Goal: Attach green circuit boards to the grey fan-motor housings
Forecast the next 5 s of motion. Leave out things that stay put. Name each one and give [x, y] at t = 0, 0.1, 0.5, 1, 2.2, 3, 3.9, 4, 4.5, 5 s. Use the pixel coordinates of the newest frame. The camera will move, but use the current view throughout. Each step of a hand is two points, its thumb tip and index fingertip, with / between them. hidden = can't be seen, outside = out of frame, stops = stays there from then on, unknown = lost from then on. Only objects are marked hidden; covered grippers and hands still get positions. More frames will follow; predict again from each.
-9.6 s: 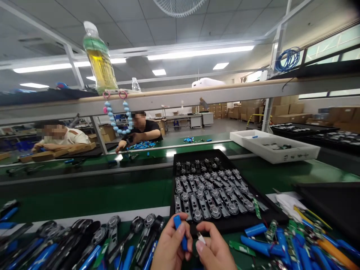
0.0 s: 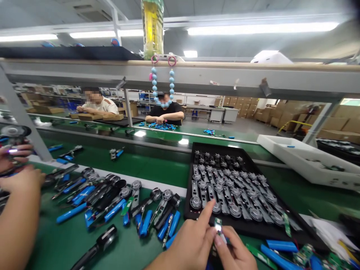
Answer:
green circuit board with digit display: hidden [218, 230] [221, 230] [226, 231] [237, 233] [236, 235] [234, 235] [234, 235] [233, 236] [235, 239]
blue cylindrical battery with wires: hidden [209, 256] [209, 256] [216, 256] hidden [212, 242] [212, 242] [212, 242] [214, 243] [216, 251]
left hand: [216, 229]/[215, 201] [209, 224]/[213, 205] [191, 211]/[190, 221] outside/[229, 256] [224, 239]/[225, 259] [224, 247]/[232, 257] [228, 245]/[227, 260] [228, 245]/[228, 261] [226, 243]/[229, 260] [230, 252]/[231, 269]

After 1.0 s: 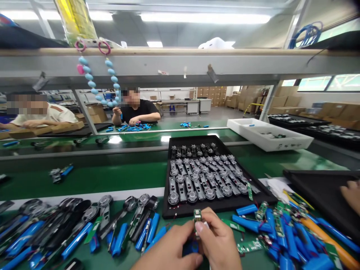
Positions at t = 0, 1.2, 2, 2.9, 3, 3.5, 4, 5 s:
green circuit board with digit display: [197, 221] [206, 220] [204, 223] stops
blue cylindrical battery with wires: [190, 249] hidden [180, 240] [181, 240] [181, 240] [183, 241] [186, 246] [186, 245]
left hand: [197, 260]/[204, 242] [194, 232]/[196, 250] [194, 238]/[201, 246] [198, 235]/[197, 251] [198, 236]/[198, 251] [197, 234]/[199, 250] [201, 241]/[201, 258] [199, 239]/[199, 258]
right hand: [196, 220]/[193, 228] [207, 212]/[205, 230] [204, 215]/[201, 230] [204, 218]/[198, 231] [203, 218]/[198, 232] [201, 220]/[197, 231] [202, 225]/[204, 239] [202, 223]/[205, 237]

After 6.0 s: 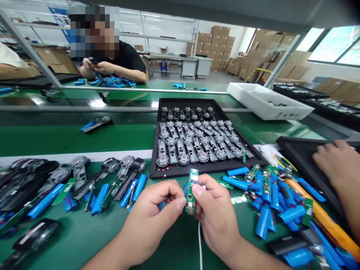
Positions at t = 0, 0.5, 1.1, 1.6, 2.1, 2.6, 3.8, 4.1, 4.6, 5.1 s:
green circuit board with digit display: [192, 191] [194, 194] [194, 194] [193, 193] [194, 194] [193, 194] [194, 195] [194, 193] [219, 167] [199, 171]
white charging cable: [200, 245] [198, 246] [198, 246] [198, 246] [199, 245] [198, 245] [199, 245] [199, 245] [213, 237] [199, 239]
blue cylindrical battery with wires: [162, 205] [164, 209] [163, 210] hidden hidden hidden hidden hidden hidden [161, 230]
left hand: [184, 199]/[180, 216] [185, 201]/[182, 218] [184, 200]/[183, 216] [183, 201]/[182, 218] [187, 202]/[183, 220] [185, 201]/[183, 218] [186, 207]/[181, 224] [184, 204]/[180, 219] [135, 176]/[120, 199] [175, 214]/[175, 226]
right hand: [194, 183]/[192, 197] [193, 185]/[192, 199] [193, 185]/[190, 197] [193, 185]/[190, 197] [192, 185]/[191, 199] [193, 187]/[189, 199] [194, 187]/[192, 200] [193, 184]/[190, 196] [210, 169]/[211, 174] [196, 168]/[195, 172]

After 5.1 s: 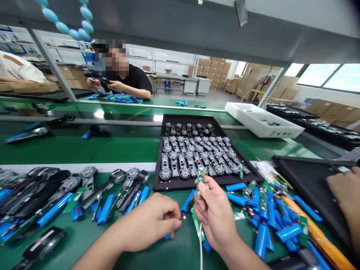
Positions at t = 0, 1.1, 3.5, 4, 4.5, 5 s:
green circuit board with digit display: [200, 183] [199, 187] hidden hidden [192, 196] [191, 194]
blue cylindrical battery with wires: [167, 236] [174, 257] stops
blue cylindrical battery with wires: hidden [161, 204] hidden hidden [183, 211] [183, 209]
left hand: [178, 226]/[178, 237] [160, 191]/[159, 191] unknown

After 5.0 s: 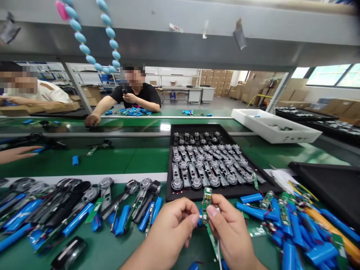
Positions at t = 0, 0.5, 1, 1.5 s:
left hand: [201, 215]/[198, 223] [198, 219]/[194, 224] [207, 215]/[195, 222] [214, 219]/[199, 222]
right hand: [209, 205]/[203, 211] [203, 208]/[195, 211] [201, 204]/[192, 211] [203, 203]/[195, 213]

